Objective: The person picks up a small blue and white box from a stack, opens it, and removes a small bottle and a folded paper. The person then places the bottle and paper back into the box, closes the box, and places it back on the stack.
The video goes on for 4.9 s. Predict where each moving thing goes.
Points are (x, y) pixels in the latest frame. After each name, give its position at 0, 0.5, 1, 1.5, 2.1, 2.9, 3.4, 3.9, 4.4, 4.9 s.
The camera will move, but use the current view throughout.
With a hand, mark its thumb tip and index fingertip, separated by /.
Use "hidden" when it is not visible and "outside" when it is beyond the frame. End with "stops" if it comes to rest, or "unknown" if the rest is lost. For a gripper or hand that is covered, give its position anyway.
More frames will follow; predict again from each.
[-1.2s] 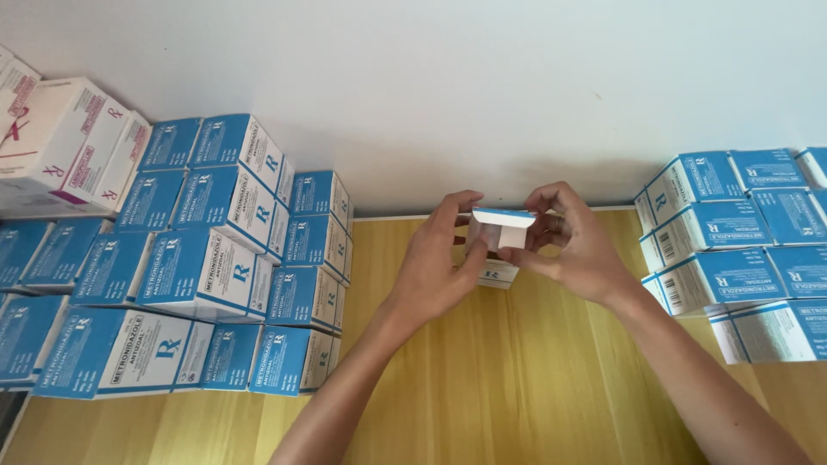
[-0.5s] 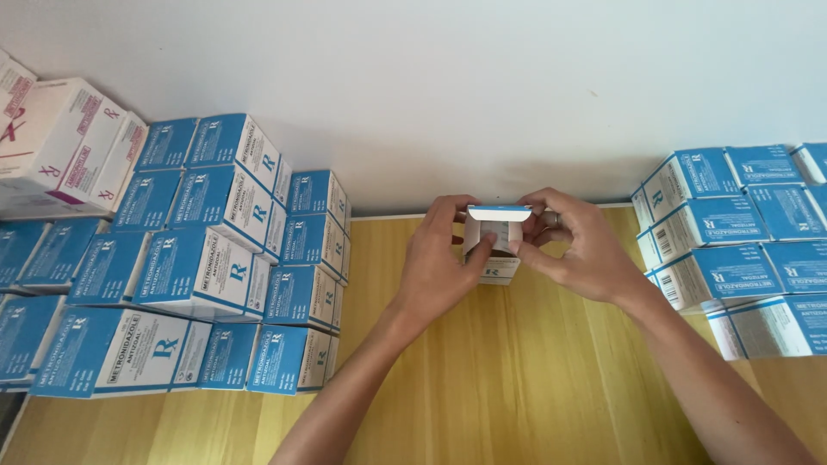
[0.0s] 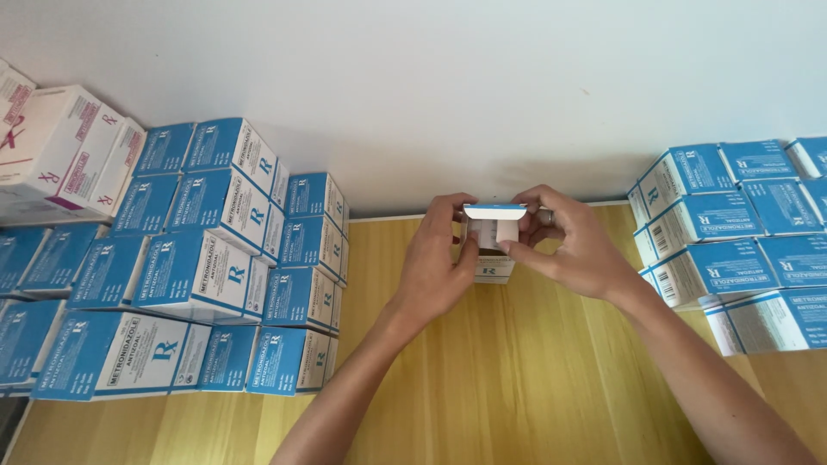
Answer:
left hand: (474, 237)/(470, 200) (471, 221)/(469, 198) (467, 231)/(469, 201) (466, 232)/(474, 199) (447, 245)/(473, 218) (481, 254)/(477, 229) (482, 252)/(478, 229) (486, 274)/(477, 226) (476, 273)/(474, 223) (497, 270)/(495, 225)
right hand: (503, 249)/(509, 215) (502, 251)/(508, 214) (503, 243)/(506, 214) (504, 242)/(505, 213) (525, 240)/(504, 232) (534, 249)/(504, 234) (513, 256)/(510, 242) (508, 272)/(514, 243) (505, 260)/(503, 240) (505, 255)/(510, 223)

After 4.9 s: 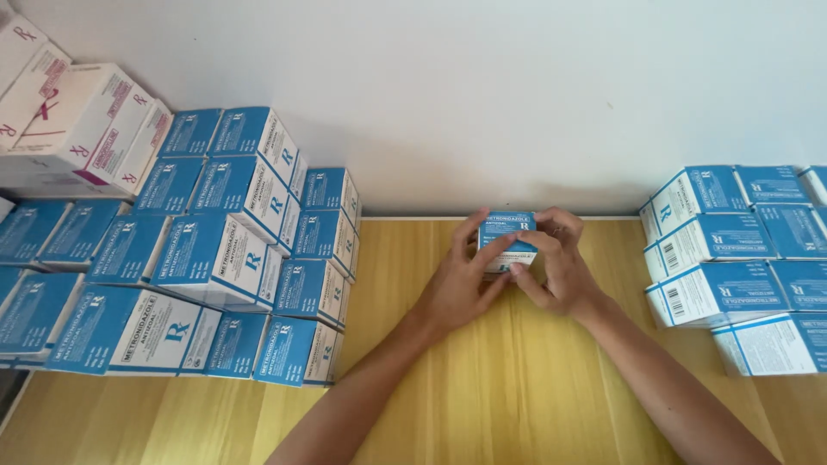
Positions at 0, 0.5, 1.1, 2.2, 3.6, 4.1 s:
small blue and white medicine box: (507, 240) (508, 239) (500, 240) (369, 305) (180, 336) (153, 349)
left hand: (508, 277)/(511, 232) (506, 277)/(486, 232) (489, 280)/(486, 229) (355, 348)/(377, 255) (202, 333)/(196, 279) (166, 331)/(137, 274)
right hand: (517, 264)/(525, 232) (499, 281)/(521, 202) (489, 281)/(513, 200) (387, 345)/(411, 248) (216, 405)/(223, 336) (206, 403)/(216, 361)

